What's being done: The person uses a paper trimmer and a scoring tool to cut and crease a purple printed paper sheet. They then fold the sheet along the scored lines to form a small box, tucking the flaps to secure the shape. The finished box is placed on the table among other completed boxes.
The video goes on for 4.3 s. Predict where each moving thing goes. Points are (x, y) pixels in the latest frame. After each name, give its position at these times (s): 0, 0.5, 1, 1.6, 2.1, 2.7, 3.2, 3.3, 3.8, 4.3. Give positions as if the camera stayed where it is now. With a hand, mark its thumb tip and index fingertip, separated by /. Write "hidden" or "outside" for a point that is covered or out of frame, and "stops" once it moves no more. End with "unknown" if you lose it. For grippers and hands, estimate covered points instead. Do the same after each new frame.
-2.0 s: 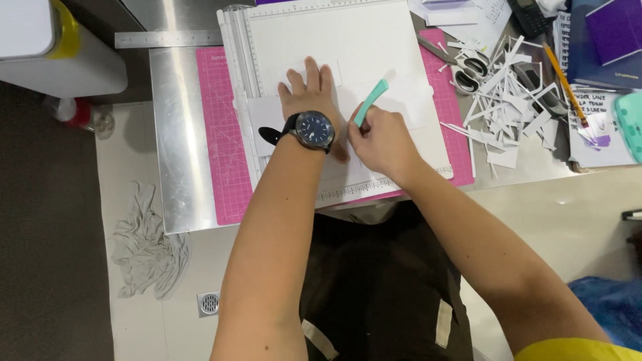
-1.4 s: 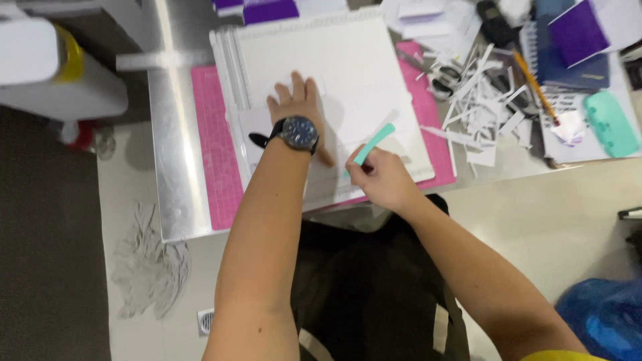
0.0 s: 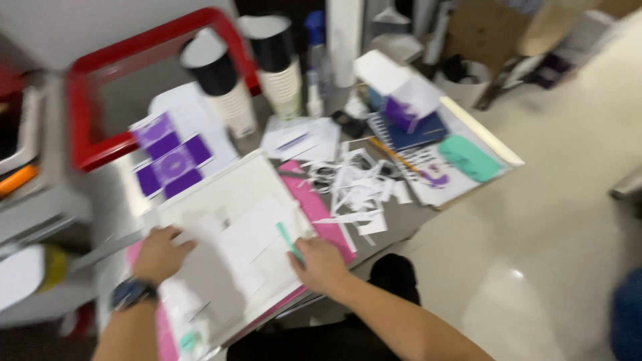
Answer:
teal scoring tool: (289, 243) (289, 232) (287, 215) (326, 192) (282, 221) (296, 225) (300, 229) (303, 229) (298, 247) (306, 241)
purple printed box template with white back: (221, 266) hidden hidden (167, 253) (168, 244) (184, 246) (180, 250) (194, 247) (236, 309) (243, 312)
right hand: (289, 254)/(298, 252) (291, 249)/(296, 239) (291, 230)/(290, 214) (311, 207)/(326, 201) (264, 250)/(284, 245) (273, 248)/(296, 249) (275, 252)/(297, 253) (276, 252)/(298, 253) (282, 279)/(290, 269) (284, 276)/(302, 273)

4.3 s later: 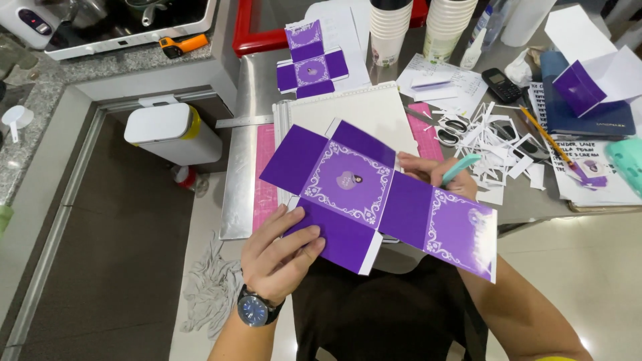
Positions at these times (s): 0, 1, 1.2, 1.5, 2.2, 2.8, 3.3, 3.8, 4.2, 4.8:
teal scoring tool: (456, 169) (516, 233) (502, 247) (496, 252) (459, 169) (479, 170) (482, 173) (478, 177) (498, 206) (534, 247)
purple printed box template with white back: (386, 201) (394, 220) (388, 223) (383, 225) (352, 179) (350, 177) (344, 180) (367, 202) (376, 217) (390, 234)
left hand: (321, 239)/(319, 244) (308, 234)/(308, 243) (300, 230)/(303, 243) (302, 227)/(303, 239) (298, 214)/(287, 200) (301, 211)/(280, 187) (295, 209)/(272, 192) (299, 219)/(294, 221) (300, 235)/(305, 250) (303, 241)/(298, 255)
right hand: (419, 193)/(436, 198) (467, 227)/(460, 234) (476, 237)/(463, 240) (451, 239)/(460, 246) (412, 185)/(434, 188) (427, 187)/(458, 193) (423, 191)/(459, 192) (429, 185)/(457, 197) (438, 184)/(463, 207) (484, 202)/(500, 233)

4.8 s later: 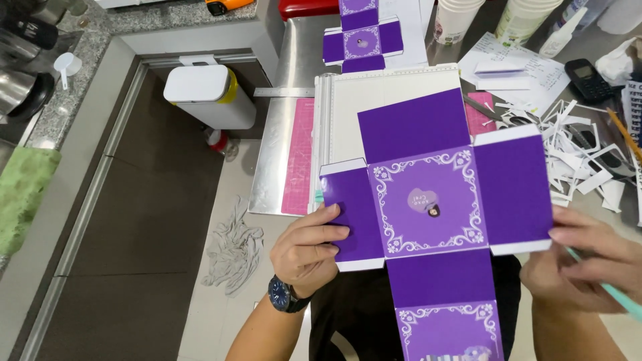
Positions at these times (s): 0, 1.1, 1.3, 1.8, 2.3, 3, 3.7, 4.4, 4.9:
teal scoring tool: (610, 289) (633, 343) (620, 324) (545, 187) (506, 194) (549, 207) (450, 128) (476, 227) (491, 264)
purple printed box template with white back: (436, 246) (437, 263) (425, 254) (358, 155) (377, 160) (354, 140) (381, 155) (371, 167) (377, 186)
left hand: (339, 239)/(332, 254) (349, 251)/(322, 251) (346, 249)/(351, 244) (315, 188)/(318, 174) (341, 194)/(335, 175) (326, 145)/(321, 148) (382, 156)/(381, 128) (325, 184)/(324, 191) (329, 228)/(331, 217)
right hand: (554, 225)/(566, 264) (558, 247)/(570, 260) (526, 251)/(559, 284) (496, 199)/(509, 208) (460, 208)/(487, 214) (499, 212)/(510, 224) (415, 155)/(437, 150) (453, 202)/(464, 208) (486, 219)/(495, 240)

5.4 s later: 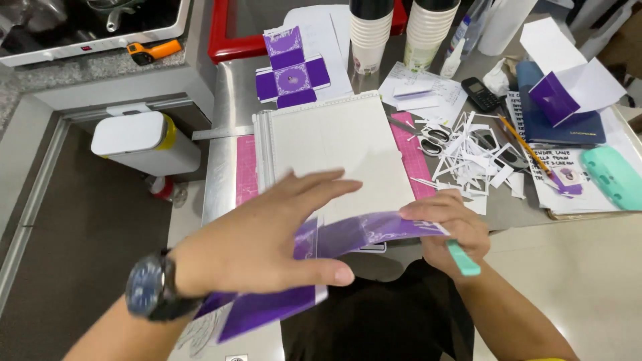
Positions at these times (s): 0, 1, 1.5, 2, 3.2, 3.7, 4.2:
teal scoring tool: (459, 255) (412, 291) (409, 289) (408, 290) (397, 286) (389, 276) hidden
purple printed box template with white back: (319, 241) (322, 217) (315, 226) (315, 229) (310, 229) (312, 245) (319, 236)
left hand: (356, 273)/(362, 187) (303, 274)/(306, 269) (298, 276)/(301, 273) (297, 277)/(297, 276) (301, 291)/(289, 274) (295, 291)/(301, 281) (279, 275)/(283, 263)
right hand: (419, 235)/(426, 242) (409, 241)/(393, 240) (380, 244)/(381, 245) (375, 243)/(379, 248) (367, 240)/(370, 246) (372, 236)/(371, 252) (401, 235)/(418, 186)

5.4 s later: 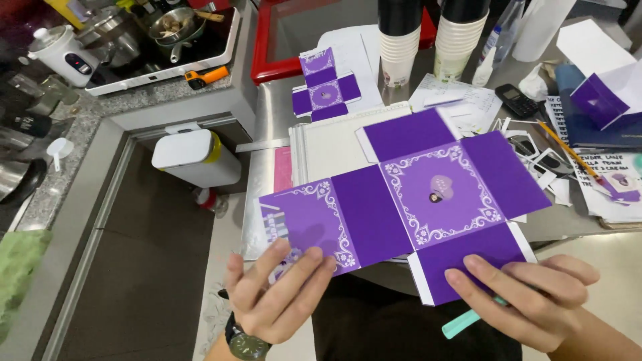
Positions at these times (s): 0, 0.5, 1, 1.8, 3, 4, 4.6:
teal scoring tool: (471, 317) (464, 320) (465, 324) (465, 325) (467, 324) (459, 328) (470, 213)
purple printed box template with white back: (397, 209) (395, 216) (395, 221) (398, 223) (396, 224) (408, 232) (370, 193)
left hand: (327, 260)/(330, 265) (342, 245)/(342, 251) (345, 248)/(345, 257) (342, 245)/(353, 253) (344, 245)/(356, 252) (346, 240)/(355, 249) (325, 216)/(255, 186)
right hand: (466, 264)/(450, 278) (462, 272)/(442, 270) (461, 276)/(444, 274) (467, 274)/(447, 277) (469, 337)/(451, 276) (463, 284)/(440, 276) (432, 209)/(442, 204)

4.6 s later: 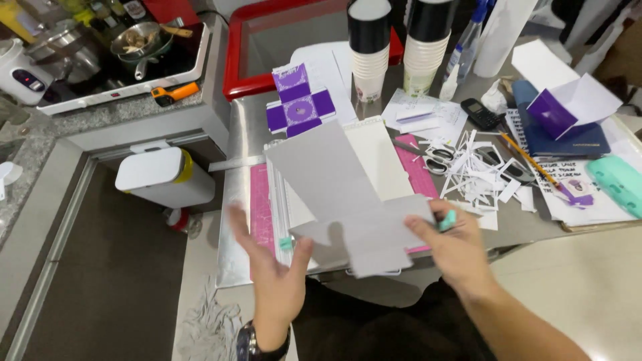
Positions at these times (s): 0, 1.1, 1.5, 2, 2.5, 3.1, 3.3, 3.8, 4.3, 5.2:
teal scoring tool: (445, 222) (374, 189) (373, 192) stops
purple printed box template with white back: (348, 206) (325, 193) (324, 197) (320, 197) stops
left hand: (304, 235)/(230, 206) (332, 203)/(314, 174) (322, 199)/(292, 178) (319, 198)/(289, 181) (320, 198)/(286, 176) stops
right hand: (410, 220)/(419, 215) (371, 184)/(364, 174) (370, 185)/(365, 171) (365, 186)/(360, 176) (373, 195)/(357, 177) (368, 189)/(356, 174) stops

